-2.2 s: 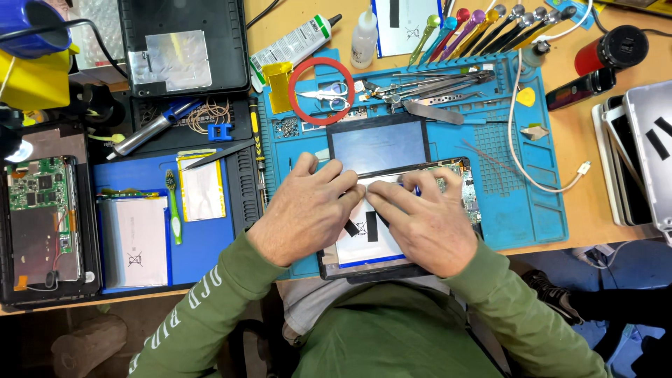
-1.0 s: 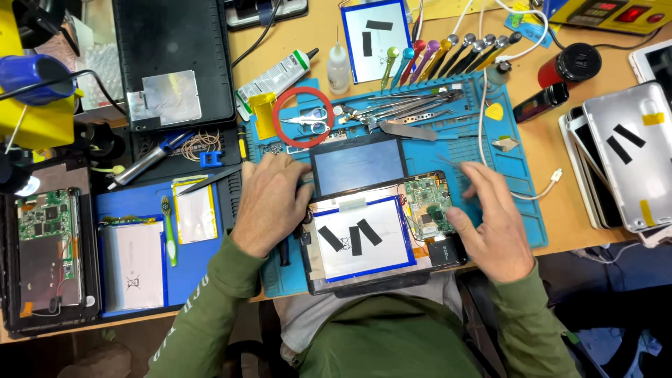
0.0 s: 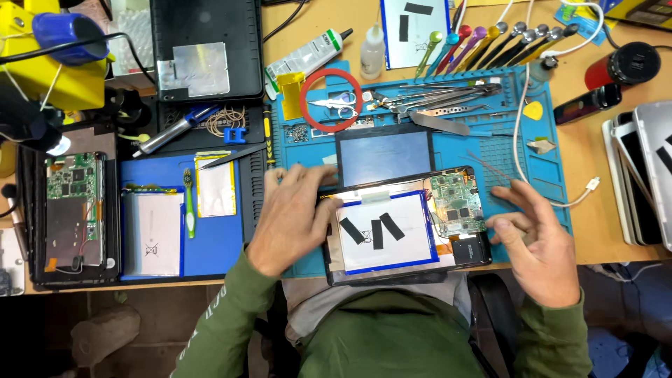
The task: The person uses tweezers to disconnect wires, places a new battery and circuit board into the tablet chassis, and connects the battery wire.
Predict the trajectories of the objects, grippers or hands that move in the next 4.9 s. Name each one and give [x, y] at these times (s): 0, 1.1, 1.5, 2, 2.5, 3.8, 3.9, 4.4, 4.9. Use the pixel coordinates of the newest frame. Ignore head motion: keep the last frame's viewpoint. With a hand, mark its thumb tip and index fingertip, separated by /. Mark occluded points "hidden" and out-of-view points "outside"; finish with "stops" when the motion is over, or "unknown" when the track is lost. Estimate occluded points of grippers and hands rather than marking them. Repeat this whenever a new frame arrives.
strip of pale tape: [330, 160] [347, 157] [353, 156] [374, 211] [398, 275] [409, 256] [408, 256] [377, 260] [376, 259]
left hand: [337, 199]/[335, 176] [352, 164]/[359, 174] [356, 146]/[349, 149] [324, 149]/[337, 152] [371, 279]/[382, 276] [349, 289]/[349, 278] [345, 260]/[345, 250] [349, 260]/[346, 251] [350, 261]/[349, 251]
right hand: [502, 222]/[514, 182] [494, 218]/[503, 179] [494, 213]/[500, 181] [496, 216]/[502, 182] [507, 224]/[501, 197] [411, 278]/[403, 267] [409, 279]/[401, 268] [389, 276]/[377, 265] [391, 290]/[382, 270]

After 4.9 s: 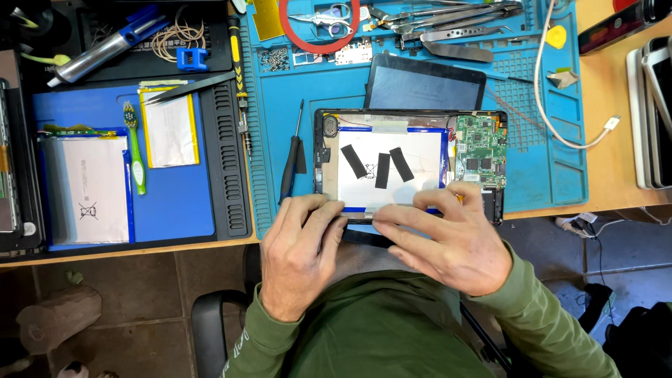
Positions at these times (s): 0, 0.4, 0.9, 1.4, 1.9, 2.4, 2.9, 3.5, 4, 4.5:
strip of pale tape: [372, 211] [381, 210] [379, 209] [394, 210] [385, 209] stops
left hand: [341, 213]/[339, 202] [373, 208]/[370, 208] [377, 206]/[367, 212] [379, 207]/[371, 210] [363, 159]/[383, 140] [364, 163]/[380, 143] [363, 156]/[377, 146] [365, 185]/[367, 179] [358, 178]/[363, 179] [354, 181]/[364, 179]
right hand: [389, 245]/[379, 223] [398, 225]/[390, 216] [402, 218]/[388, 213] [427, 227]/[417, 207] [406, 138]/[403, 131] [419, 135]/[411, 127] [449, 137]/[416, 120] [387, 111]/[401, 108] [367, 95]/[391, 114] [369, 103]/[394, 124]

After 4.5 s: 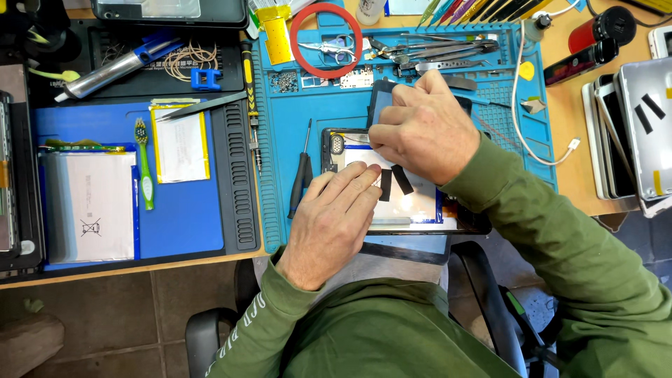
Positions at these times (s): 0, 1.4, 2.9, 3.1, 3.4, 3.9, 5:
open tablet chassis with battery and circuit board: [404, 183] [404, 183] [404, 183] [404, 183] [404, 183] [404, 183] [434, 161]
left hand: [366, 194]/[375, 193] [378, 230]/[371, 208] [355, 237]/[365, 217] [352, 236]/[364, 216] [355, 235]/[365, 217] [352, 206]/[333, 186] [371, 199]/[332, 167]
right hand: [374, 124]/[397, 143] [407, 210]/[416, 216] [406, 197]/[414, 228] [383, 198]/[392, 226] [414, 205]/[436, 226] [506, 204]/[517, 169] [503, 169]/[510, 132]

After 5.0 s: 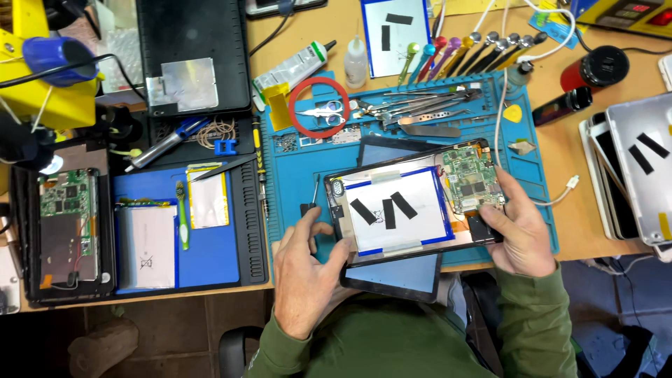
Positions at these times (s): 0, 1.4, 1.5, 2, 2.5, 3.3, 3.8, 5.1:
open tablet chassis with battery and circuit board: [413, 203] [421, 196] [424, 194] [422, 193] [423, 194] [528, 232] [509, 230] [467, 177]
black tablet back cover with foil patch: [193, 55] [193, 55] [193, 55] [192, 55] [189, 54] [301, 202] [357, 215] [370, 214]
left hand: [348, 241]/[320, 211] [276, 188]/[279, 181] [253, 172]/[254, 165] [195, 103]/[204, 124] [175, 115]/[186, 128] [242, 254]/[242, 283] [301, 232]/[278, 259] [295, 221]/[294, 223]
right hand: [485, 208]/[497, 169] [483, 209]/[484, 162] [485, 208]/[486, 161] [483, 208]/[485, 159] [482, 209]/[483, 159] [585, 254]/[585, 214] [570, 256]/[574, 210] [527, 208]/[540, 157]

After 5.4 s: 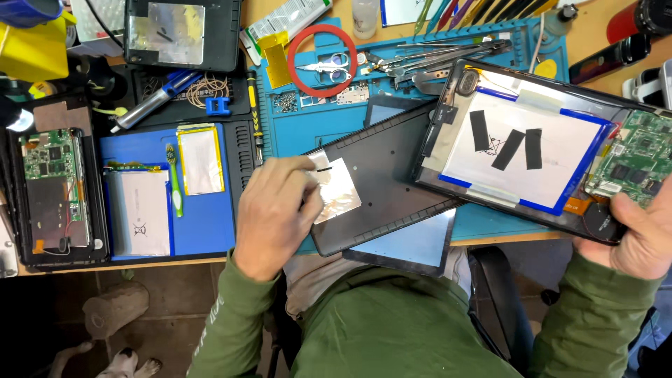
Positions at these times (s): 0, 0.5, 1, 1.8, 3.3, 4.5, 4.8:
open tablet chassis with battery and circuit board: [536, 150] [546, 179] [564, 206] [439, 174] [404, 179] stops
black tablet back cover with foil patch: [378, 181] [378, 181] [369, 183] [244, 165] [403, 153] [427, 178] [473, 173]
left hand: [304, 183]/[305, 193] [305, 163]/[312, 186] [300, 159]/[306, 160] [164, 201]/[156, 203] [296, 170]/[286, 170] [329, 179]/[320, 185] [295, 167]/[287, 173]
right hand: [629, 192]/outside [632, 222]/outside [628, 250]/[605, 247] [508, 185]/[519, 137] [515, 168]/[516, 145] [458, 203]/[450, 180] [518, 196]/[518, 173]

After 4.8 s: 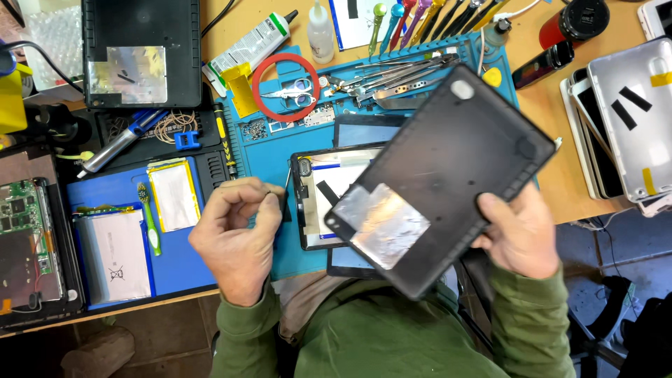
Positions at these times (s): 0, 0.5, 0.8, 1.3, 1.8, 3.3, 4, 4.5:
open tablet chassis with battery and circuit board: [341, 191] [341, 191] [341, 191] [341, 191] [341, 191] [388, 199] [435, 236] [430, 245]
black tablet back cover with foil patch: [441, 181] [304, 218] [225, 212] [220, 191] stops
left hand: [271, 194]/[263, 201] [232, 244]/[220, 247] [178, 248]/[167, 252] [191, 233]/[188, 235] [337, 179]/[340, 180] [337, 204]/[320, 181] [375, 278]/[357, 282] [381, 297]/[364, 304]
right hand: [484, 197]/[482, 176] [348, 212]/[336, 185] [291, 242]/[285, 177] [337, 243]/[317, 218] [443, 174]/[450, 141] [459, 175]/[475, 131] [494, 233]/[508, 206] [501, 253]/[511, 214]

